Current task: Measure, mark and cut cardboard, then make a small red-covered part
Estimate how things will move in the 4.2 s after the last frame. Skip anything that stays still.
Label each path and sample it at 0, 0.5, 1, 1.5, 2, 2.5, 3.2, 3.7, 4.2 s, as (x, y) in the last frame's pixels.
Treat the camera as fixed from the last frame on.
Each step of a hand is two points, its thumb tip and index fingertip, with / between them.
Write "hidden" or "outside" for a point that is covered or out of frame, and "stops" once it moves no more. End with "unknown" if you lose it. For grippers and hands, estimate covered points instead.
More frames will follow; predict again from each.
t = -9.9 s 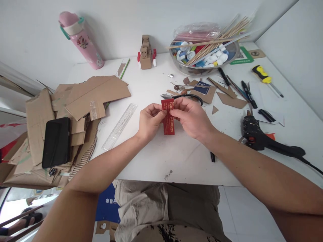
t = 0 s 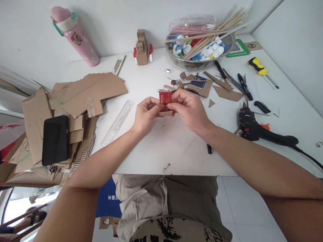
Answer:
small red-faced cardboard strip: (166, 104) (168, 106) (156, 102) (162, 110) (162, 110) (162, 110) (161, 98) (164, 103) (164, 112)
left hand: (164, 104)/(157, 105) (165, 105)/(159, 105) (157, 103)/(144, 106) (158, 115)/(157, 110) (159, 115)/(157, 113) (157, 115)/(157, 113) (159, 98)/(159, 99) (166, 100)/(159, 105) (170, 107)/(163, 109)
right hand: (161, 105)/(169, 105) (162, 106)/(170, 107) (157, 113)/(163, 98) (163, 115)/(164, 105) (163, 115)/(164, 106) (164, 115)/(165, 106) (155, 110)/(170, 105) (159, 101)/(166, 103) (165, 104)/(166, 106)

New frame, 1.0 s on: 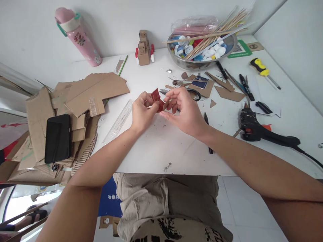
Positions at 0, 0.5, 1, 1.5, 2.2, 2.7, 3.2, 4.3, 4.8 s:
small red-faced cardboard strip: (158, 101) (164, 110) (164, 110) (164, 110) (163, 98) (166, 103) (166, 112) (170, 118) (167, 114)
left hand: (159, 102)/(146, 105) (160, 115)/(158, 110) (160, 115)/(158, 113) (159, 115)/(159, 113) (160, 97)/(161, 99) (168, 100)/(161, 104) (172, 107)/(165, 109) (171, 110)/(168, 112) (174, 100)/(170, 113)
right hand: (159, 113)/(165, 98) (164, 115)/(166, 105) (165, 115)/(166, 105) (166, 115)/(167, 105) (157, 110)/(172, 104) (161, 100)/(168, 102) (167, 104)/(168, 106) (163, 110)/(180, 114) (168, 111)/(184, 116)

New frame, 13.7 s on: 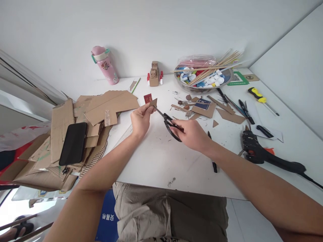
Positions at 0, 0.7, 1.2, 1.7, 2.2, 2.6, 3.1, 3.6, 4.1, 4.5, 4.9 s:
small red-faced cardboard strip: (150, 102) (150, 102) (151, 102) (151, 102) (151, 102) (151, 101) (154, 101) (157, 117) (173, 112) (165, 112) (153, 104)
black-handled scissors: (168, 122) (167, 121) (167, 121) (168, 122) (168, 121) (167, 122) (167, 125) (190, 106) (200, 104) (186, 106) (169, 124)
left hand: (151, 107)/(155, 106) (151, 107)/(154, 103) (151, 107)/(155, 105) (151, 107)/(156, 103) (152, 107)/(156, 103) (152, 107)/(156, 103) (149, 103)/(151, 103) (161, 113)/(162, 108) (169, 113)/(168, 113) (170, 114)/(170, 117) (154, 106)/(157, 104)
right hand: (164, 127)/(168, 133) (162, 125)/(166, 133) (163, 126)/(168, 133) (163, 127)/(166, 133) (164, 128)/(165, 133) (160, 128)/(169, 134) (157, 134)/(164, 139) (165, 121)/(183, 117) (170, 117)/(189, 114) (166, 117)/(179, 119) (166, 127)/(174, 133)

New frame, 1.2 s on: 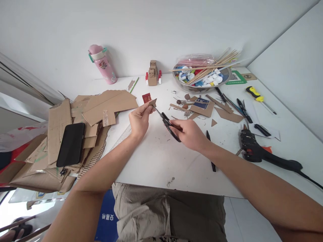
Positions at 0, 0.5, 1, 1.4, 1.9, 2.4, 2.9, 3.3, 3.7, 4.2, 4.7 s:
small red-faced cardboard strip: (149, 101) (149, 101) (150, 101) (150, 101) (152, 101) (156, 116) (172, 112) (164, 112) (152, 104) (153, 104) (150, 102)
black-handled scissors: (166, 121) (166, 121) (167, 121) (166, 122) (166, 125) (188, 106) (198, 104) (185, 105) (168, 124) stops
left hand: (149, 106)/(153, 104) (150, 107)/(155, 103) (150, 107)/(154, 102) (150, 107)/(154, 103) (147, 102)/(150, 102) (159, 113)/(161, 107) (167, 113)/(167, 112) (168, 114)/(169, 117) (152, 106)/(155, 103) stops
right hand: (162, 126)/(167, 133) (161, 127)/(165, 132) (163, 127)/(164, 133) (159, 127)/(168, 134) (156, 134)/(162, 138) (164, 121)/(181, 116) (169, 117)/(187, 114) (164, 117)/(177, 118) (165, 127)/(172, 133) (165, 126)/(173, 132) (159, 124)/(174, 135)

